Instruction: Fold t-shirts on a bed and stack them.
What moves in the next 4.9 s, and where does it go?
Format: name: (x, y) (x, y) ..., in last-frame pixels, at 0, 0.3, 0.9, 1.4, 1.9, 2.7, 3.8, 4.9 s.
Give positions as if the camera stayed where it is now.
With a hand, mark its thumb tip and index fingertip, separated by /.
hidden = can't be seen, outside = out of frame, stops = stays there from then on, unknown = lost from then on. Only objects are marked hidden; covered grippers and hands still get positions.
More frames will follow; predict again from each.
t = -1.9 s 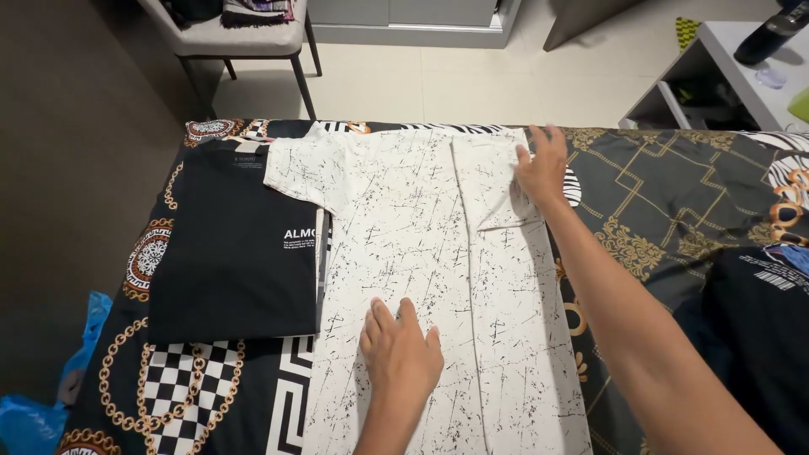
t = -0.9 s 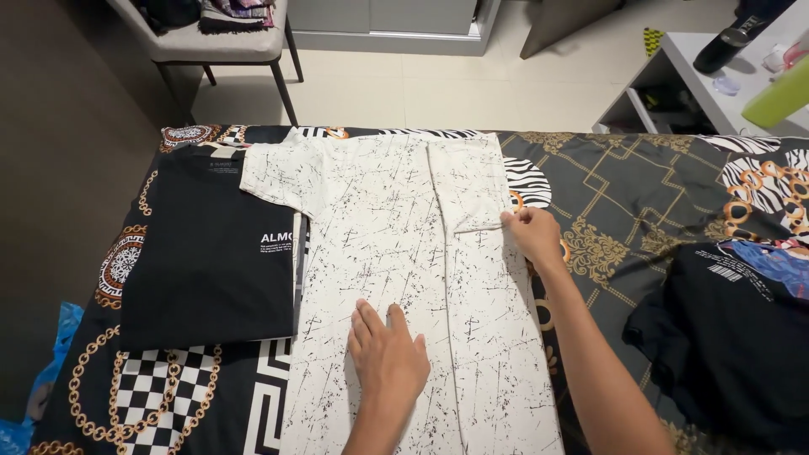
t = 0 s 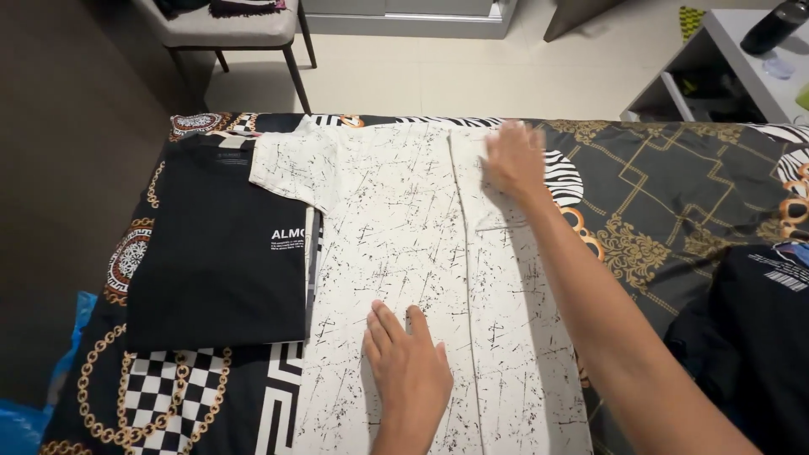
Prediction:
white speckled t-shirt: (432, 297) (437, 305) (437, 305) (437, 305) (437, 305) (437, 305) (441, 301) (447, 359)
left hand: (438, 347)/(408, 305) (530, 401)/(532, 350) (538, 415)/(528, 358) (548, 426)/(540, 363) (475, 388)/(480, 386) outside/(503, 440) outside outside
right hand: (477, 149)/(492, 135) (495, 148)/(516, 124) (472, 142)/(492, 118) (497, 153)/(515, 126) (506, 358)/(495, 306) outside outside (344, 304)/(351, 275)

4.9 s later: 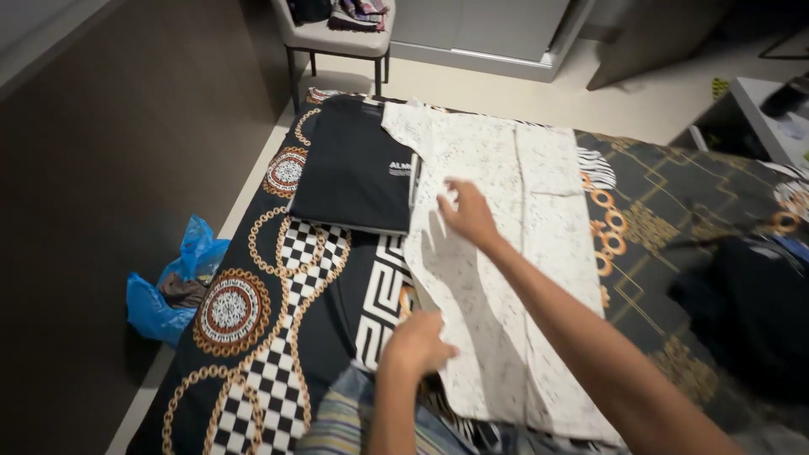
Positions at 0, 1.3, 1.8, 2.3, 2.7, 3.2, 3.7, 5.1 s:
white speckled t-shirt: (499, 253) (514, 238) (523, 239) (524, 240) (514, 251) (529, 256) (533, 268) (583, 362)
left hand: (457, 353)/(438, 336) (479, 358)/(457, 344) (516, 357)/(493, 348) (558, 378)/(536, 365) (518, 337)/(507, 314) (492, 333)/(472, 307) (484, 378)/(464, 374) outside/(492, 427)

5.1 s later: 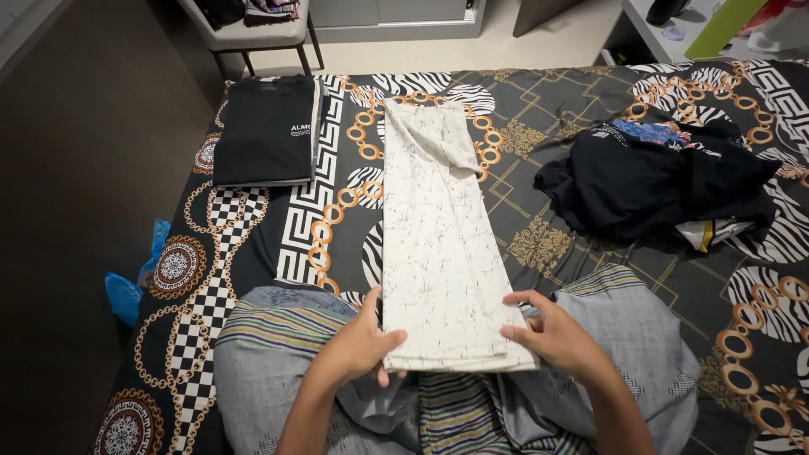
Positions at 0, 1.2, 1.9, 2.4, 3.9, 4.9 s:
white speckled t-shirt: (439, 227) (436, 216) (437, 217) (438, 215) (451, 229) (459, 248)
left hand: (406, 333)/(381, 288) (435, 262)/(431, 247) (415, 191)/(399, 167) (396, 117)/(386, 103) (382, 119)/(374, 99) (381, 118)/(375, 116)
right hand: (504, 331)/(505, 305) (449, 256)/(449, 233) (491, 141)/(494, 147) (485, 135)/(491, 129) (446, 108)/(452, 105) (387, 109)/(387, 103)

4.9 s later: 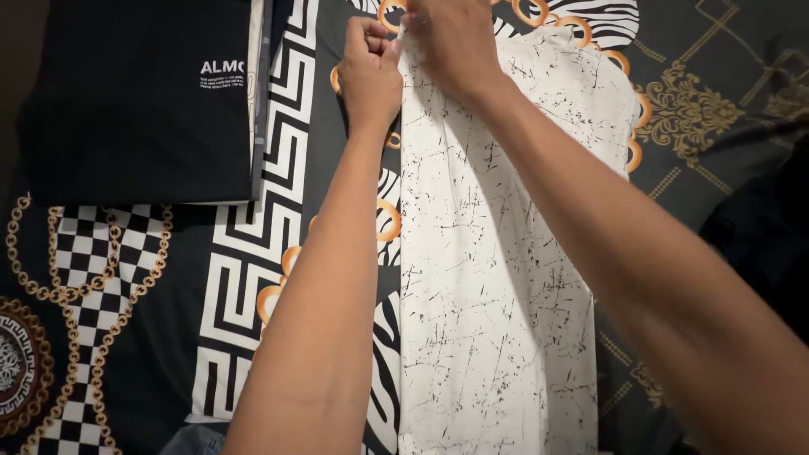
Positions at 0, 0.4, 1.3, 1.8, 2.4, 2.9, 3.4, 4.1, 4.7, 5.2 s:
white speckled t-shirt: (493, 259) (469, 251) (469, 251) (469, 251) (469, 251) (477, 269) (490, 272) (502, 277) (495, 281) (498, 274)
left hand: (395, 41)/(382, 34) (416, 93)/(413, 46) (478, 448)/(475, 358) outside outside/(429, 374) (418, 316)/(397, 300) (401, 273)/(390, 274) (392, 286)/(394, 281) (395, 284)/(396, 278) (397, 271)/(395, 263)
right hand: (410, 25)/(411, 11) (426, 378)/(412, 299) outside outside outside/(493, 415) (485, 325)/(478, 313) (392, 131)/(410, 124) (346, 102)/(397, 41) (340, 82)/(395, 24) (336, 42)/outside

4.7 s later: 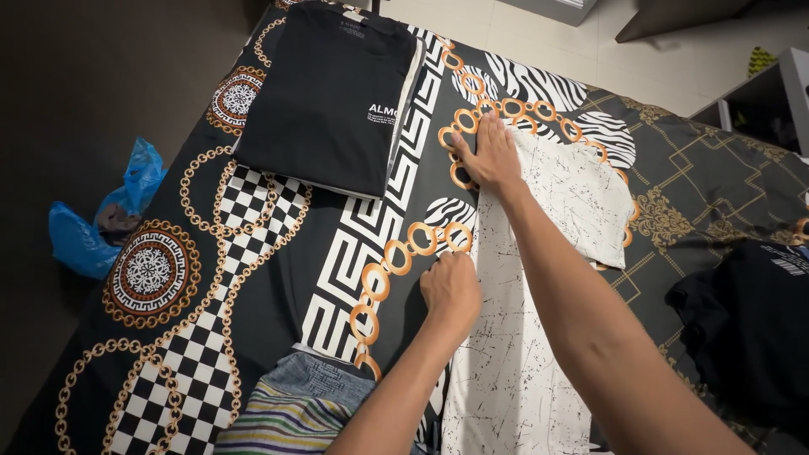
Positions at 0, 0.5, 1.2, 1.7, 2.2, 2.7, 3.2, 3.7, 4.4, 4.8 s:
white speckled t-shirt: (521, 310) (525, 298) (529, 287) (524, 311) (527, 313) (518, 305) (530, 298) (524, 298) (512, 303) (512, 303)
left hand: (463, 279)/(464, 275) (465, 270)/(465, 264) (465, 269)/(462, 262) (463, 266)/(455, 269) (472, 267)/(470, 248) (514, 281)/(511, 243) (512, 282)/(510, 245) (509, 284)/(507, 246) (514, 278)/(508, 237) (498, 289)/(489, 250)
right hand: (453, 136)/(488, 114) (453, 113)/(487, 93) (458, 89)/(488, 73) (488, 263)/(499, 214) (590, 266)/(586, 265) (616, 220)/(617, 225) (576, 177)/(587, 166) (544, 210)/(559, 184) (555, 171)/(572, 146) (570, 328)/(584, 292)

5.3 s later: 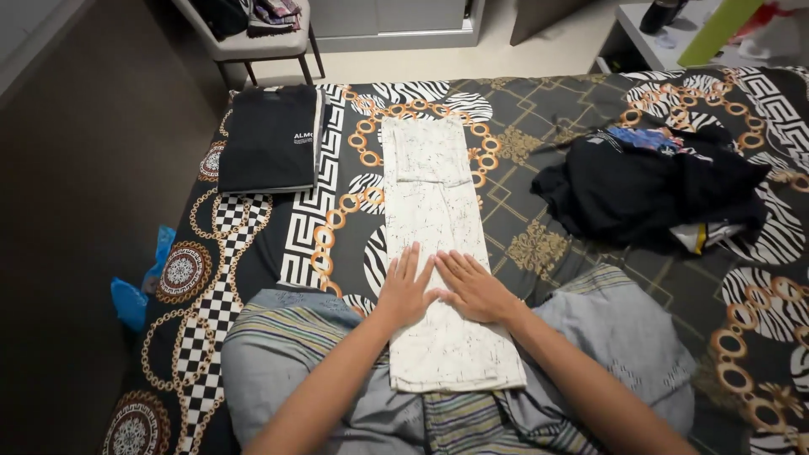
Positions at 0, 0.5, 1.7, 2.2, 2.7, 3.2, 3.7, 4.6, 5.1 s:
white speckled t-shirt: (436, 236) (436, 236) (436, 236) (430, 233) (432, 236) (433, 232) (428, 268) (423, 246) (426, 252)
left hand: (440, 291)/(431, 255) (440, 348)/(439, 310) (450, 377)/(431, 326) (418, 374)/(428, 363) (415, 344)/(426, 316) (387, 322)/(399, 306) (384, 340)/(398, 322) (380, 158)/(372, 160) (386, 162)/(379, 158)
right hand: (441, 293)/(438, 258) (451, 350)/(447, 308) (455, 389)/(444, 331) (481, 382)/(455, 361) (498, 342)/(485, 321) (509, 323)/(506, 306) (524, 346)/(519, 326) (442, 161)/(450, 147) (450, 157)/(461, 146)

